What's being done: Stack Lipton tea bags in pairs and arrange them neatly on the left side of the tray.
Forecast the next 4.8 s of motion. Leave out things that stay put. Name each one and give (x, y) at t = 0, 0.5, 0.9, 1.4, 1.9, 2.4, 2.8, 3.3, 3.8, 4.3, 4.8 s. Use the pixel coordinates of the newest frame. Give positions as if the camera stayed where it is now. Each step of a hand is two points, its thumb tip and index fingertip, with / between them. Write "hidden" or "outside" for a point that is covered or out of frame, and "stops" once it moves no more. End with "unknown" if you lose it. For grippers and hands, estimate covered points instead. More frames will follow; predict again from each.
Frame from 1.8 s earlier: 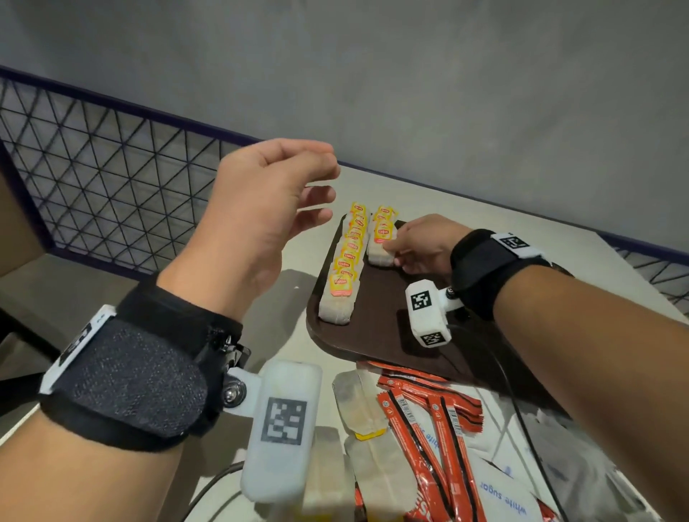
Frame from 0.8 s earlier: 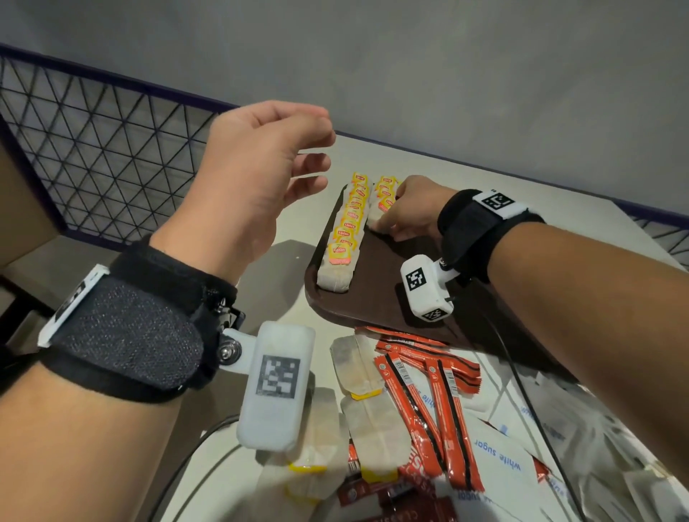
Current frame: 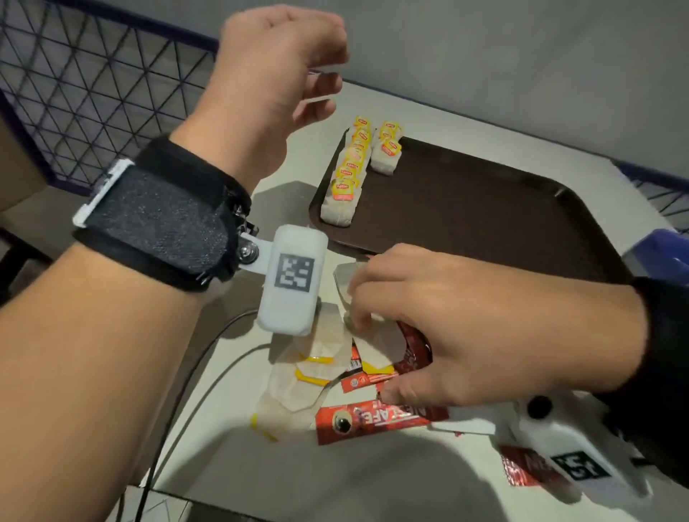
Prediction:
Lipton tea bag: (379, 344) (375, 335) (365, 323) (415, 195) (462, 128) (473, 126) (466, 168) (432, 179) (438, 171) (445, 138) (455, 127)
Lipton tea bag: (347, 280) (347, 280) (352, 293) (399, 216) (433, 144) (434, 123) (397, 139) (413, 166) (441, 166) (447, 132) (459, 121)
left hand: (345, 49)/(344, 41) (346, 51)/(349, 44) (343, 52)/(345, 49) (411, 77)/(416, 121) (459, 146)/(456, 139) (436, 142)/(461, 112) (407, 146)/(433, 132) (431, 133)/(449, 161) (454, 125)/(478, 155) (443, 96)/(471, 120) (442, 97)/(448, 99)
right hand: (372, 403)/(361, 336) (376, 369)/(370, 336) (383, 331)/(376, 344) (436, 170)/(417, 191) (490, 107)/(470, 121) (500, 110)/(493, 120) (499, 133)/(482, 154) (467, 145)/(453, 143) (464, 125)/(463, 107) (471, 103)/(469, 139) (479, 104)/(473, 125)

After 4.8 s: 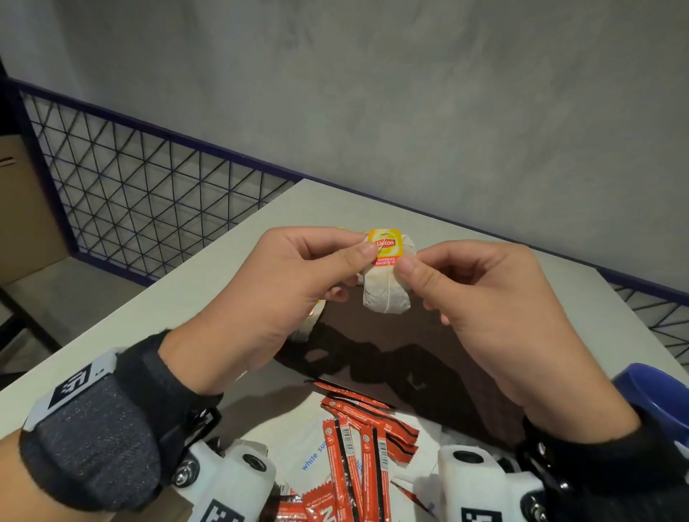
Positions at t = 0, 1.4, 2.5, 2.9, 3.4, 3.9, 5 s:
Lipton tea bag: (386, 273) (356, 280) (348, 280) stops
Lipton tea bag: (392, 267) (357, 274) (349, 273) stops
stacked pair of Lipton tea bags: (257, 489) (257, 489) (257, 489) (257, 489) (256, 483) (281, 468) (408, 299)
left hand: (368, 252)/(382, 248) (274, 175)/(278, 176) (280, 182)/(282, 181) (282, 187)/(278, 188) (219, 191)/(216, 194) (238, 176)/(235, 181) (396, 295)/(415, 297)
right hand: (401, 260)/(397, 277) (357, 285)/(362, 286) (357, 295)/(359, 289) (355, 290)/(357, 283) outside/(199, 478) outside/(196, 488) (420, 285)/(417, 267)

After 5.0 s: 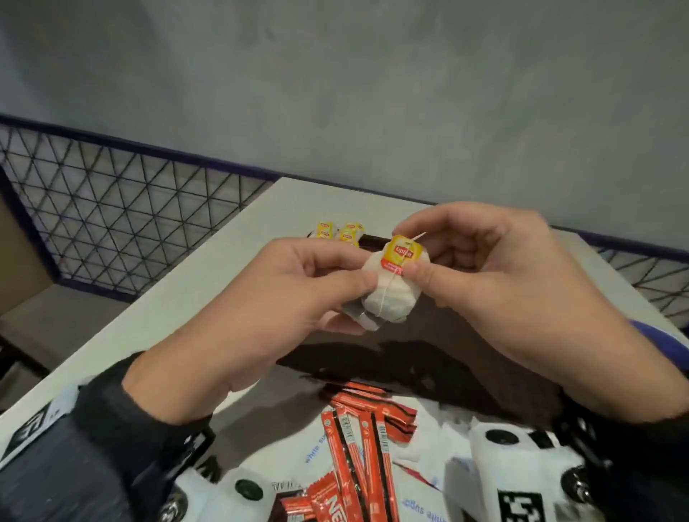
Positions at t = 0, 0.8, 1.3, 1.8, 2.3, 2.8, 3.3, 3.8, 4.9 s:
stacked pair of Lipton tea bags: (393, 283) (387, 277) (387, 269) (375, 284) (382, 275) (381, 271) (382, 273) (354, 265) (329, 287)
left hand: (376, 280)/(395, 280) (376, 270)/(384, 261) (361, 252)/(375, 262) (355, 247)/(373, 254) (371, 257)/(386, 252) (364, 254)/(380, 247) (364, 253)/(379, 248) (269, 193)/(276, 196) (241, 181)/(248, 183)
right hand: (398, 267)/(392, 249) (400, 248)/(399, 250) (414, 238)/(410, 240) (384, 265)/(384, 250) (383, 254)/(395, 228) (393, 253)/(398, 259) (395, 255)/(392, 261) (344, 251)/(358, 256) (325, 300)/(334, 263)

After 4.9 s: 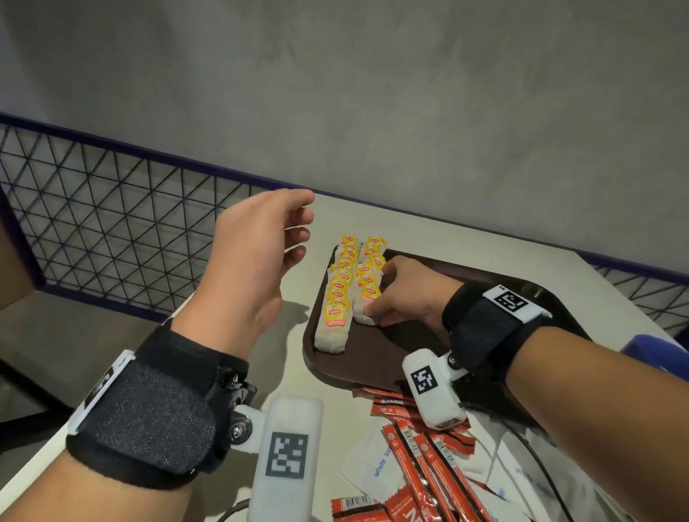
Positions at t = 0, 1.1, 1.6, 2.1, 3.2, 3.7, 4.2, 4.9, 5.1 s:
stacked pair of Lipton tea bags: (366, 300) (367, 303) (367, 303) (367, 303) (356, 317) (356, 317) (356, 317) hidden hidden
Lipton tea bag: hidden hidden hidden hidden outside outside outside (468, 331) (482, 291)
Lipton tea bag: hidden hidden hidden hidden outside hidden hidden (442, 348) (459, 298)
left hand: (308, 197)/(312, 199) (312, 203)/(318, 204) (316, 208)/(320, 209) (316, 204)/(321, 206) (259, 205)/(265, 200) unknown
right hand: (365, 314)/(373, 277) (397, 281)/(390, 273) (388, 277)/(382, 269) (378, 318)/(382, 305) outside outside outside (501, 317)/(477, 286) (500, 282)/(481, 260)

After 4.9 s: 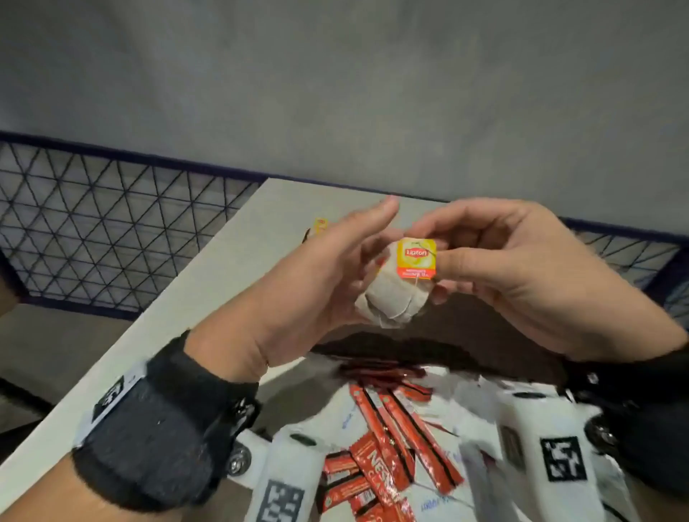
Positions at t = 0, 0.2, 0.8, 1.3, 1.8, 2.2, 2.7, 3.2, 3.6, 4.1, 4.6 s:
Lipton tea bag: (402, 284) (421, 251) (425, 253) (420, 251) (421, 251) (440, 249) (451, 266) (443, 279) (444, 280) (435, 308) (423, 325)
Lipton tea bag: (380, 301) (401, 259) (404, 256) (398, 252) (397, 252) (394, 252) (402, 252) (410, 250) (409, 261) (405, 255) (385, 249)
left hand: (394, 212)/(444, 254) (418, 256)/(420, 264) (417, 267)/(420, 266) (420, 272)/(415, 266) (407, 272)/(412, 266) (387, 253)/(402, 263) (394, 244)/(406, 263) (416, 254)/(421, 252) (415, 253)/(427, 257) (393, 241)/(411, 243) (378, 218)/(396, 229)
right hand: (425, 268)/(409, 245) (435, 241)/(421, 224) (434, 229)/(430, 236) (432, 232)/(431, 231) (431, 232)/(426, 231) (448, 226)/(444, 207) (442, 224)/(437, 247) (423, 247)/(427, 257) (426, 249)/(428, 259) (411, 270)/(417, 280) (396, 297)/(405, 306)

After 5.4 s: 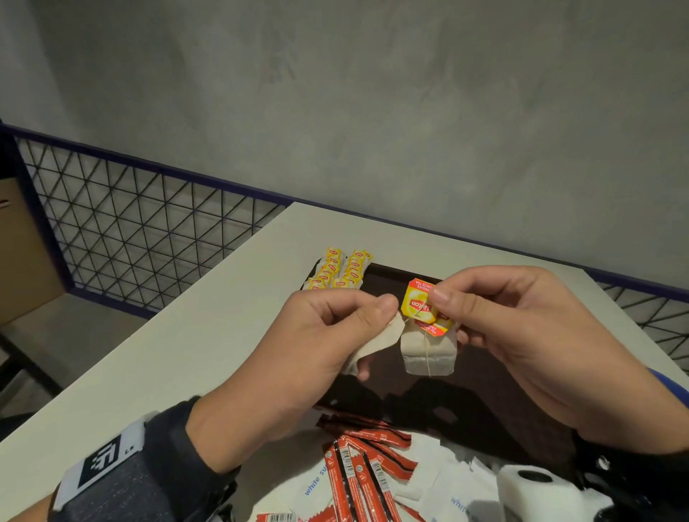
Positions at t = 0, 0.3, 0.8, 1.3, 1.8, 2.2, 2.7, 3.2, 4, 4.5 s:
Lipton tea bag: (428, 348) (425, 384) (432, 376) (416, 360) (407, 351) (419, 352) (424, 365) (411, 350) (417, 356) (422, 354)
Lipton tea bag: (377, 336) (379, 333) (381, 355) (371, 327) (382, 303) (386, 315) (387, 328) (384, 313) (395, 310) (395, 312)
left hand: (389, 306)/(404, 335) (395, 295)/(402, 328) (383, 311)/(412, 318) (393, 311)/(394, 286) (382, 316)/(375, 276) (401, 334)/(397, 313) (394, 327)/(404, 311) (391, 319)/(393, 298) (390, 318)/(391, 307) (392, 329)/(395, 323)
right hand: (443, 305)/(424, 315) (428, 341)/(419, 351) (408, 339)/(410, 343) (401, 299)/(404, 337) (418, 304)/(404, 320) (424, 308)/(412, 319) (415, 318)/(416, 333) (406, 300)/(408, 315) (417, 304)/(410, 318) (415, 302)/(414, 319)

